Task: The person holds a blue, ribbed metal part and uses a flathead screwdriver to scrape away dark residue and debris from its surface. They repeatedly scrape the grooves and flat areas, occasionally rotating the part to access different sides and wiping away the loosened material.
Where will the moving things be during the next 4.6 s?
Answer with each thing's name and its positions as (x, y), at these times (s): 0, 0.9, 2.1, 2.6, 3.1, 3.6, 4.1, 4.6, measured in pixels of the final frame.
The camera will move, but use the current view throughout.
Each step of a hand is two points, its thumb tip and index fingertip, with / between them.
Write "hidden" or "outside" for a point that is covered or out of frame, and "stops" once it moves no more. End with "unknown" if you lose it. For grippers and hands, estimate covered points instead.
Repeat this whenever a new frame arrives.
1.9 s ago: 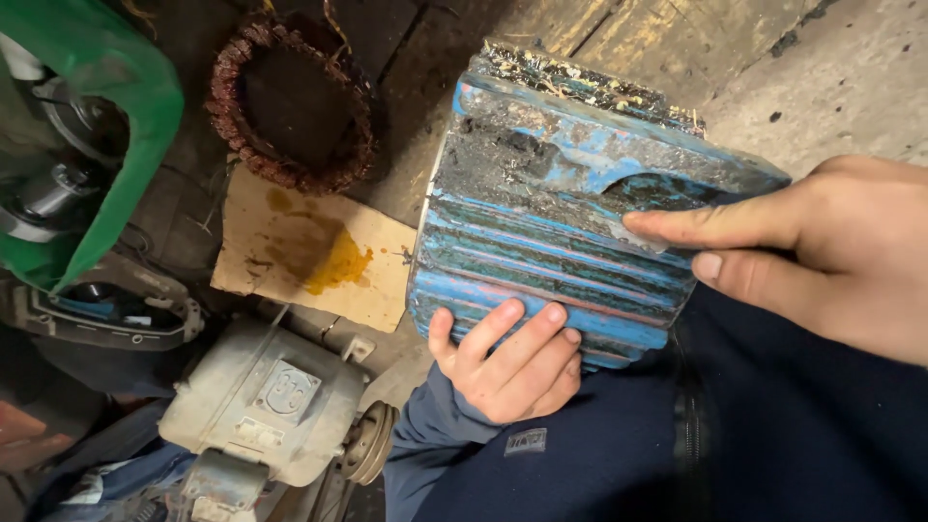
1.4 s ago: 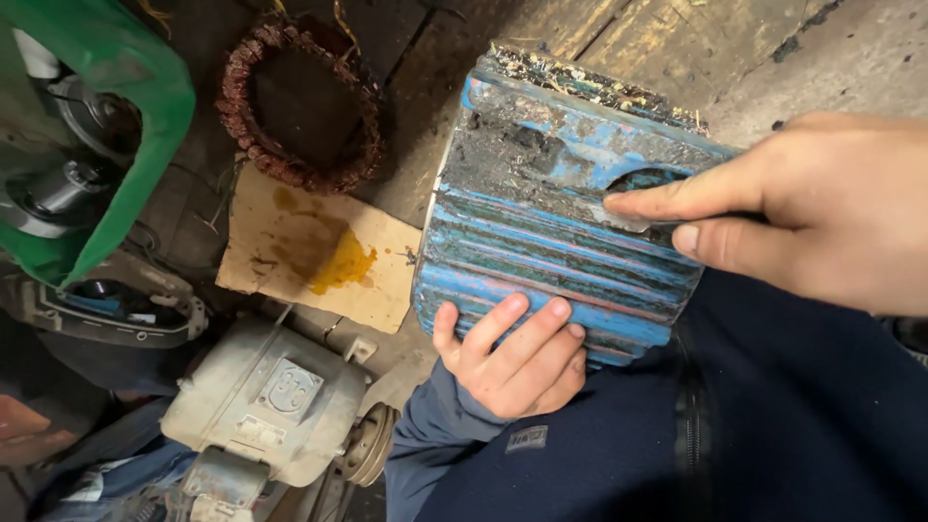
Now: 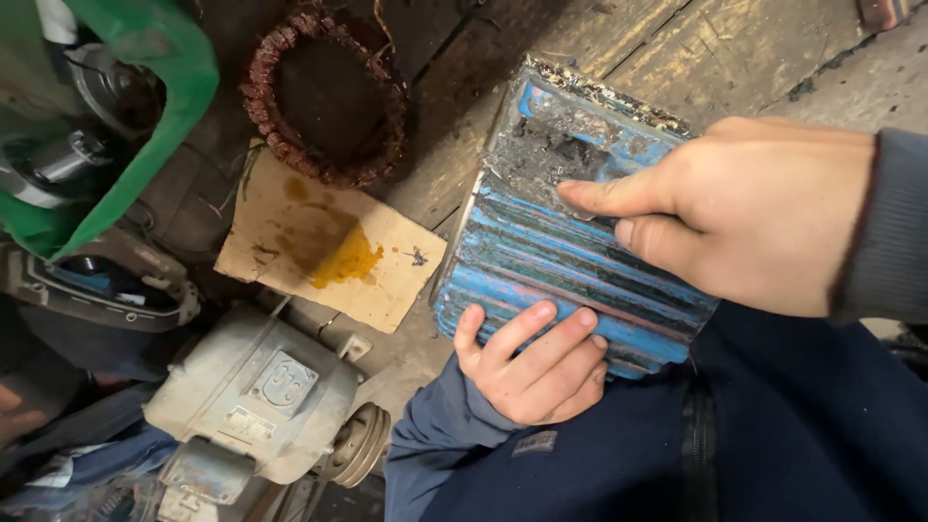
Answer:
blue ribbed motor housing: (580, 225) (609, 267) (594, 276) (560, 304) (570, 307) (541, 358) (518, 352) (523, 334)
black-handled scraping knife: (592, 215) outside (835, 38) (769, 130) (673, 137) (770, 227) (714, 280) (675, 238)
left hand: (599, 359)/(597, 336) (602, 360)/(612, 350) (583, 391)/(492, 322) (556, 407)/(467, 369) (541, 366)/(469, 333) (521, 401)/(450, 333) (526, 412)/(485, 352) (521, 398)/(494, 344)
right hand: (635, 229)/(575, 193) outside (836, 56)/(817, 70) (771, 133)/(760, 150) (691, 150)/(690, 135) (790, 240)/(789, 224) (777, 334)/(734, 321) (745, 295)/(696, 268)

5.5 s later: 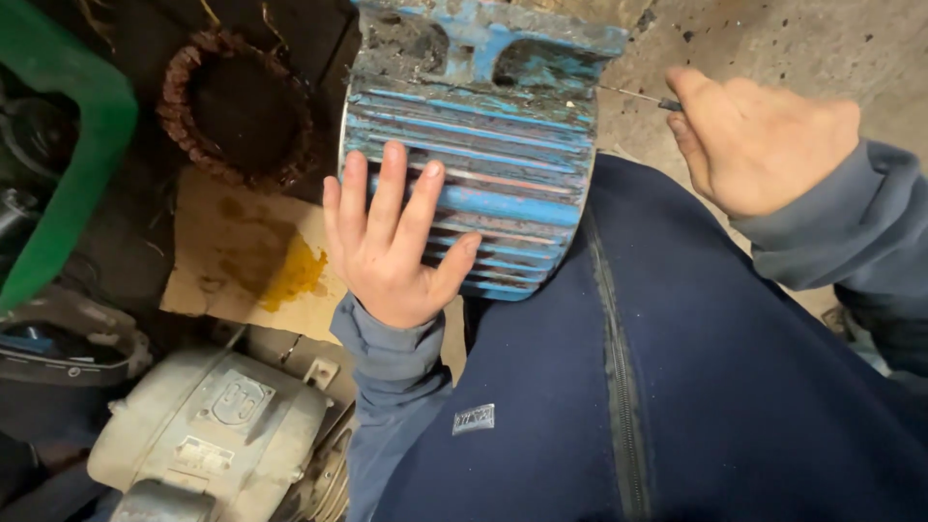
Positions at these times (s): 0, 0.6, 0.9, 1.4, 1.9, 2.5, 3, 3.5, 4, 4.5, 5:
blue ribbed motor housing: (471, 152) (464, 128) (470, 135) (482, 132) (480, 137) (483, 131) (486, 133) (478, 119) (474, 109) (469, 129) (465, 164)
black-handled scraping knife: (655, 101) (600, 98) (608, 87) (597, 91) (582, 96) (677, 111) (680, 84) (644, 109) (581, 89) (571, 103) (579, 102)
left hand: (473, 226)/(433, 163) (472, 218)/(442, 160) (473, 222)/(444, 170) (459, 210)/(440, 175) (445, 198)/(427, 171) (434, 200)/(417, 185) (443, 206)/(426, 199) (428, 198)/(421, 182) (422, 187)/(418, 169) (414, 193)/(410, 173) (414, 203)/(409, 177)
right hand: (674, 113)/(684, 83) (620, 120)/(641, 112) (639, 104)/(649, 94) (628, 109)/(628, 94) (622, 92)/(619, 122) (716, 128)/(699, 90) (748, 106)/(705, 77) (735, 151)/(678, 109) (655, 117)/(605, 88) (604, 134)/(599, 108) (601, 135)/(603, 109)

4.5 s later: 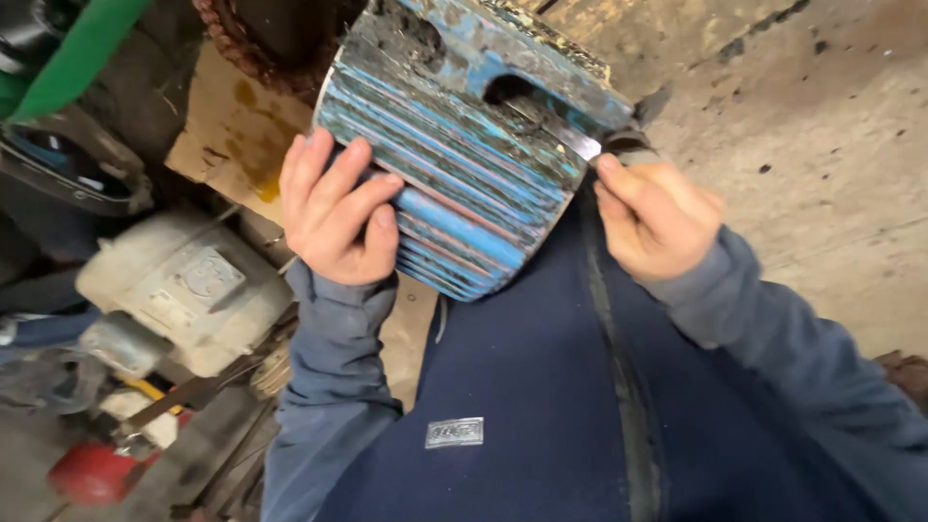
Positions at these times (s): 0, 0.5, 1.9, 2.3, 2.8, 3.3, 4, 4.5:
blue ribbed motor housing: (464, 145) (447, 187) (415, 196) (434, 184) (437, 189) (439, 181) (408, 181) (395, 186)
black-handled scraping knife: (580, 144) (589, 142) (639, 173) (659, 185) (608, 189) (492, 216) (468, 152) hidden
left hand: (389, 200)/(391, 174) (385, 212)/(386, 183) (407, 234)/(395, 197) (408, 240)/(396, 206) (401, 248)/(394, 218) (394, 247)/(386, 220) (404, 246)/(393, 217) (396, 247)/(383, 218)
right hand: (603, 185)/(603, 164) (601, 181)/(610, 159) (653, 218)/(637, 165) (671, 228)/(682, 165) (634, 232)/(628, 185) (547, 300)/(545, 237) (510, 165)/(483, 133) unknown

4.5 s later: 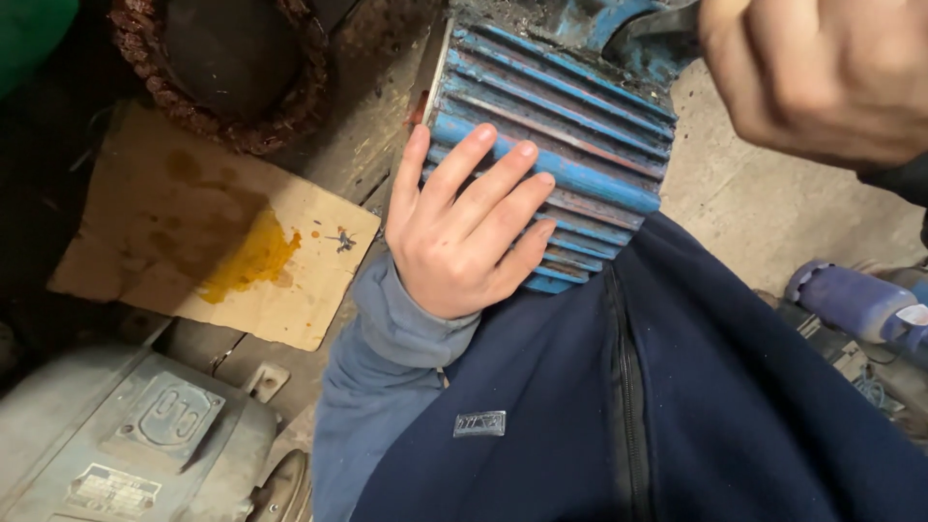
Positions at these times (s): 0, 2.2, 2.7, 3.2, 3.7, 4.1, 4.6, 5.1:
blue ribbed motor housing: (554, 138) (592, 182) (634, 138) (662, 210) (681, 208) (620, 213) (620, 208) (606, 215)
black-handled scraping knife: hidden hidden outside outside outside (534, 17) (552, 13) (545, 20)
left hand: (545, 217)/(541, 178) (538, 238)/(538, 211) (584, 219)/(535, 166) (667, 214)/(582, 175) (635, 219)/(550, 189) (522, 53)/(494, 44) (548, 74)/(524, 51) (559, 93)/(524, 46)

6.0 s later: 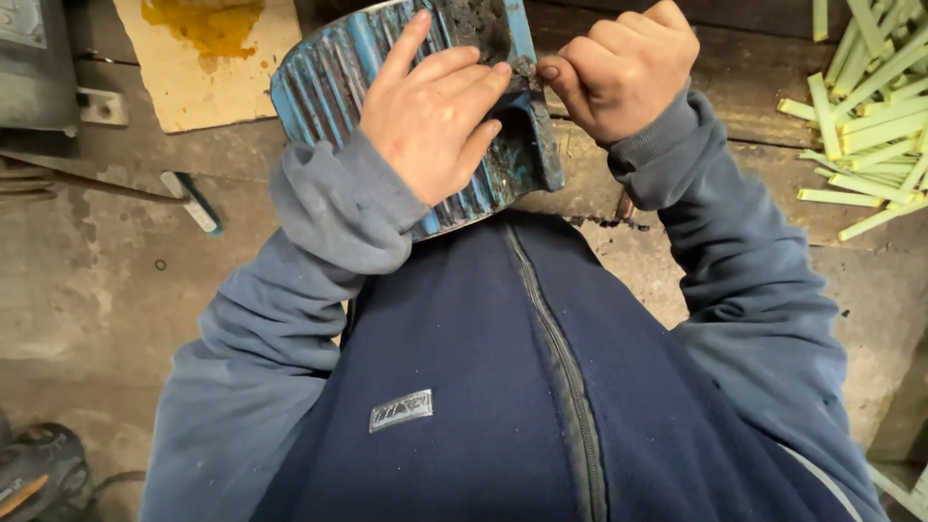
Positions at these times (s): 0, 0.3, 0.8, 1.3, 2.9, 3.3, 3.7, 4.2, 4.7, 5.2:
blue ribbed motor housing: (413, 116) (412, 104) (402, 102) (407, 99) (409, 40) stops
black-handled scraping knife: (529, 70) (529, 88) (525, 96) (546, 142) (656, 222) (581, 324) (543, 378) (524, 403) (538, 204) (523, 157)
left hand: (489, 128)/(502, 74) (490, 141)/(505, 80) (490, 148)/(503, 88) (513, 187)/(524, 155) (397, 302)/(433, 278) (400, 305)/(426, 281) (402, 294)/(424, 271) (404, 323)/(436, 317) (425, 312)/(460, 301) (420, 143)/(404, 55)
right hand: (557, 68)/(590, 80) (559, 77)/(589, 89) (553, 82)/(590, 96) (566, 138)/(604, 150) (653, 250)/(663, 234) (614, 76)/(605, 33) unknown

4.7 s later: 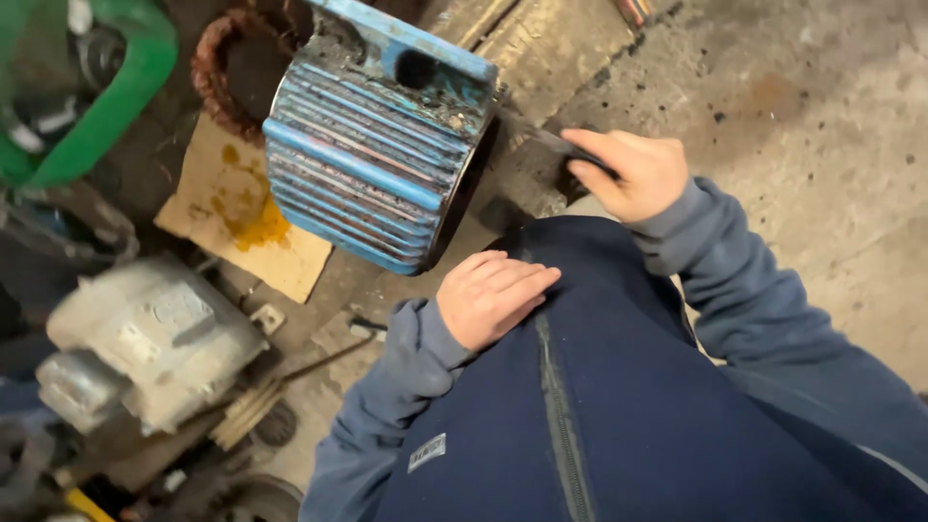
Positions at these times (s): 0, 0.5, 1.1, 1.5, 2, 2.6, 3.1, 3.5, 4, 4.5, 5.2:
blue ribbed motor housing: (380, 145) (380, 145) (391, 121) (389, 120) (392, 125) (388, 135) (381, 148) (378, 146) (375, 141) (372, 129) (397, 113)
black-handled scraping knife: (558, 145) (514, 127) (505, 138) (498, 143) (497, 151) (479, 152) (468, 161) (473, 161) (471, 158) (513, 149) (683, 36)
left hand: (542, 300)/(555, 273) (431, 199)/(370, 166) (434, 184)/(371, 153) (431, 179)/(371, 152) (430, 181)/(372, 154) (422, 187)/(368, 158) (418, 195)/(367, 165) (414, 192)/(364, 160) (413, 189)/(366, 157) (417, 184)/(312, 177) (439, 177)/(415, 152)
right hand: (577, 165)/(575, 130) (541, 144)/(519, 118) (532, 154)/(511, 127) (529, 158)/(508, 134) (525, 167)/(504, 144) (502, 170)/(481, 146) (488, 176)/(473, 152) (495, 179)/(477, 154) (490, 174)/(475, 149) (543, 169)/(529, 142) (694, 58)/(689, 67)

